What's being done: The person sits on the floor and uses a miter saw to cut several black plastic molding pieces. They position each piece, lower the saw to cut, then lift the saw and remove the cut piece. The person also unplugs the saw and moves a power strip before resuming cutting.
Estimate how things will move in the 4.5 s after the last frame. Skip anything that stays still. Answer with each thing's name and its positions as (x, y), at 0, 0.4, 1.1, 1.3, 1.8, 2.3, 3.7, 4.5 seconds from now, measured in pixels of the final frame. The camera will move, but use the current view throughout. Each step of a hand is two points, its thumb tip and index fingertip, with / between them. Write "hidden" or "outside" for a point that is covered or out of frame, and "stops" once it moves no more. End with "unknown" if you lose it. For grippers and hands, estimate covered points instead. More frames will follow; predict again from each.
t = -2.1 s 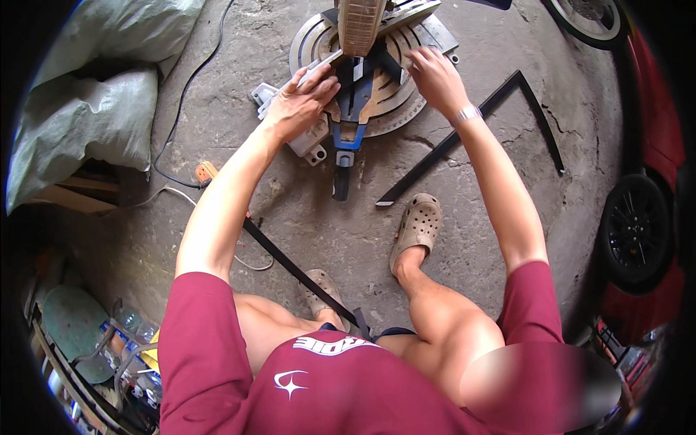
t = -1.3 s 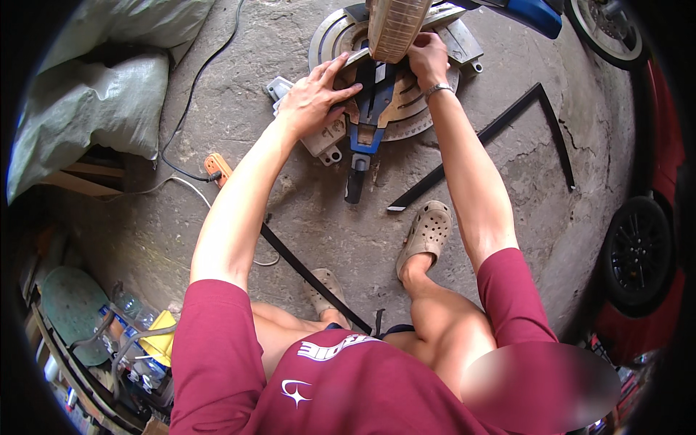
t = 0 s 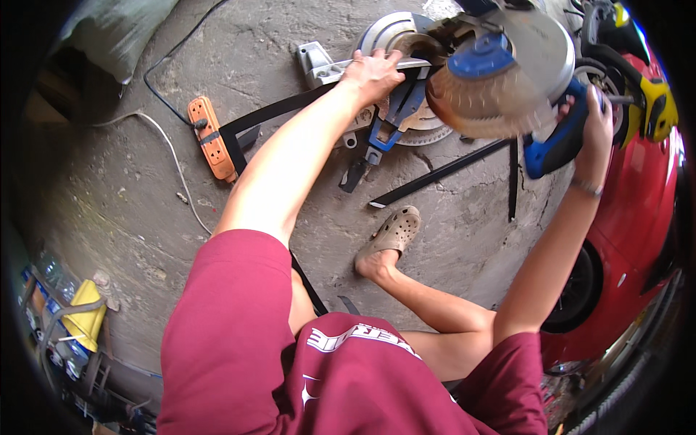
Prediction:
blue and silver miter saw: (473, 82) (438, 82) (435, 79) stops
right hand: (588, 85)/(584, 87) (552, 135)/(555, 132) (543, 144)/(549, 141) (543, 142)/(548, 138) (539, 141)/(543, 137) (544, 142)/(547, 138) stops

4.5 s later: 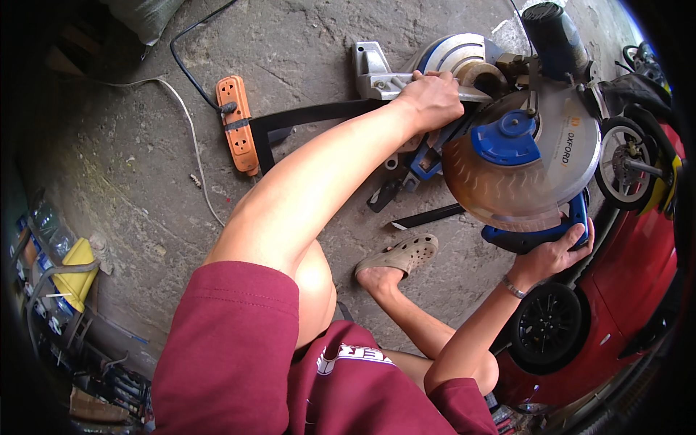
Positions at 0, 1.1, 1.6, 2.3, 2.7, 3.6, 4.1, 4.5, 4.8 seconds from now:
right hand: (584, 226)/(587, 220) (591, 254)/(585, 215) (606, 242)/(600, 212) (592, 253)/(587, 220) (589, 252)/(585, 221) (596, 248)/(592, 217) (599, 244)/(593, 215) (597, 246)/(592, 216) (589, 250)/(585, 220)

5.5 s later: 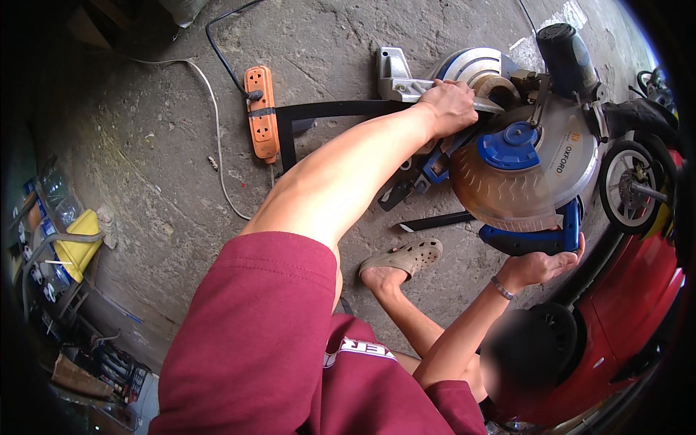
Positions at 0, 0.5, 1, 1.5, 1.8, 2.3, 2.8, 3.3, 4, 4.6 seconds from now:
blue and silver miter saw: (509, 138) (506, 139) (503, 135) (522, 151) (523, 141) (528, 134) stops
black L-shaped molding: (284, 122) (283, 121) (281, 121) (285, 119) (340, 300) (382, 233) (350, 218) (384, 238) (347, 259) (493, 362)
left hand: (460, 113)/(456, 113) (459, 113)/(457, 112) (457, 111)/(456, 110) (455, 114)/(460, 110) (455, 116)/(462, 107) (448, 111)/(458, 101) (432, 106)/(463, 106) (468, 191)/(503, 196) (451, 268)/(498, 248) (453, 263)/(488, 237)
right hand: (581, 261)/(580, 233) (574, 261)/(574, 234) (563, 261)/(565, 234) (597, 249)/(595, 224) (665, 183)/(654, 170) (428, 279)/(423, 283) (309, 288)/(315, 267) (308, 307)/(311, 297) (343, 253)/(346, 255) (471, 253)/(462, 259)

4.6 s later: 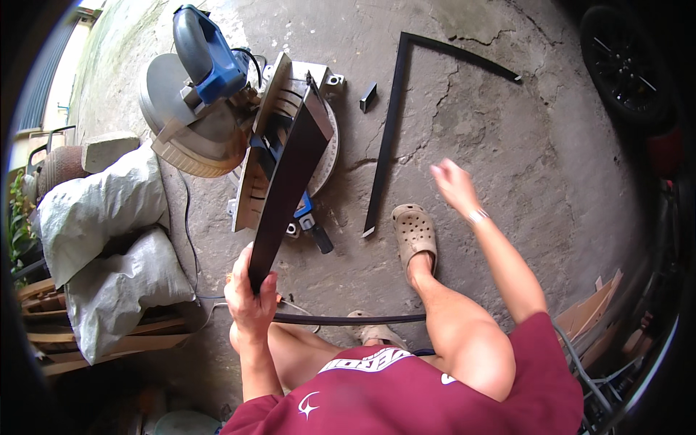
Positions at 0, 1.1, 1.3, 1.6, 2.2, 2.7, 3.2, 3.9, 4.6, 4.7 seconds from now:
black L-shaped molding: (285, 319) outside hidden hidden outside outside outside outside stops
black L-shaped molding: (402, 65) hidden hidden hidden outside outside outside outside stops
right hand: (431, 167)/(442, 175) (529, 35)/(537, 31) (598, 114)/(595, 88) unknown

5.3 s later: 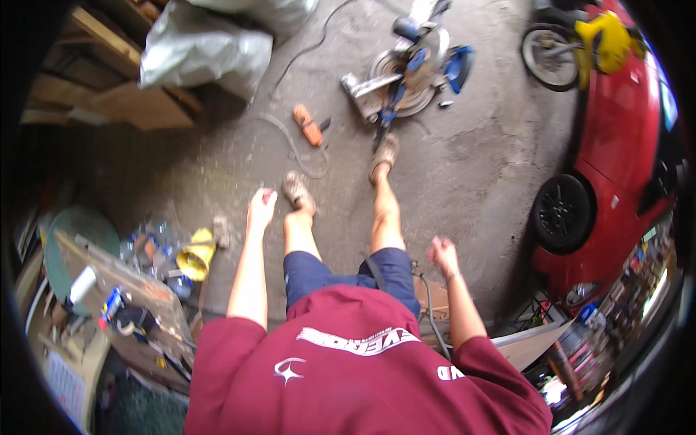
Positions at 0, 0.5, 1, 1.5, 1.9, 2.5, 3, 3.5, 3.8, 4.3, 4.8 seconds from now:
small black molding offcut: (445, 104) (445, 104) (452, 110) (426, 106) (399, 103) (341, 101) (248, 33) hidden hidden hidden hidden
small black molding offcut: (325, 124) (325, 124) (328, 120) (351, 126) (360, 133) (326, 104) (225, 41) hidden hidden hidden hidden
orange power strip: (308, 125) (308, 125) (308, 125) (308, 125) (308, 125) (308, 125) (308, 125) (308, 125) (308, 125) (308, 125) (329, 129)
black power cord with plug: (303, 117) (303, 117) (303, 117) (303, 117) (303, 117) (303, 117) (303, 117) (303, 117) (303, 117) (303, 117) (325, 115)
left hand: (276, 195)/(271, 193) (333, 138)/(326, 127) (328, 125)/(324, 119) (350, 124)/(352, 119) (360, 128)/(360, 127) (335, 98)/(336, 92) (230, 28)/(237, 22) (240, 58)/(253, 58) (296, 73)/(298, 76) (313, 124)/(300, 132) (335, 134)/(323, 135)
right hand: (433, 239)/(432, 245) (445, 118)/(447, 122) (451, 105)/(453, 108) (419, 81)/(427, 76) (405, 113)/(409, 111) (345, 111)/(344, 95) (396, 120)/(397, 121) (421, 120)/(413, 129) (414, 121)/(410, 128) (381, 135)/(382, 137) (320, 119)/(325, 114)

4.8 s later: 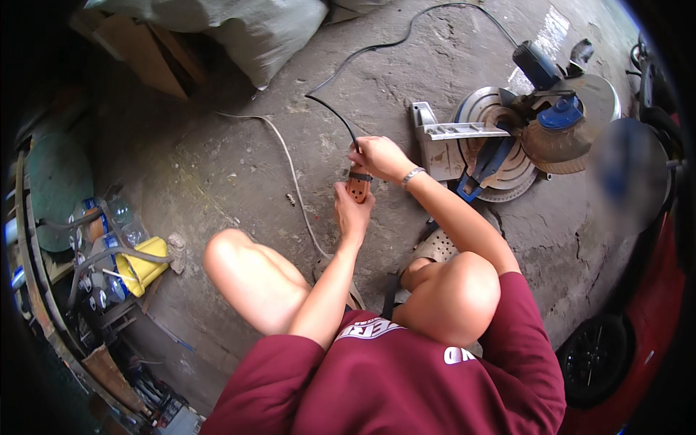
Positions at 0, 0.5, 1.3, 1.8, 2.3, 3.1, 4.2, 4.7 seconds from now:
blue and silver miter saw: (527, 130) (527, 130) (527, 130) (530, 141) (527, 147) (490, 141) (477, 131) (493, 131)
orange power strip: (359, 181) (347, 147) (291, 158) (307, 162) (326, 167) stops
black power cord with plug: (360, 156) (345, 156) (390, 197) stops
left hand: (367, 193)/(347, 187) (353, 178)/(335, 160) (299, 165)/(282, 164) (637, 151)/(634, 137) (573, 209)/(588, 176) (525, 229)/(535, 209) (534, 222)/(540, 198) (546, 223)/(561, 199)
right hand: (350, 159)/(360, 153) (353, 155)/(349, 143) (484, 210)/(470, 215) (629, 172)/(620, 160) (530, 219)/(544, 208) (531, 113)/(531, 104) (526, 97)/(524, 92) (541, 95)/(531, 87)

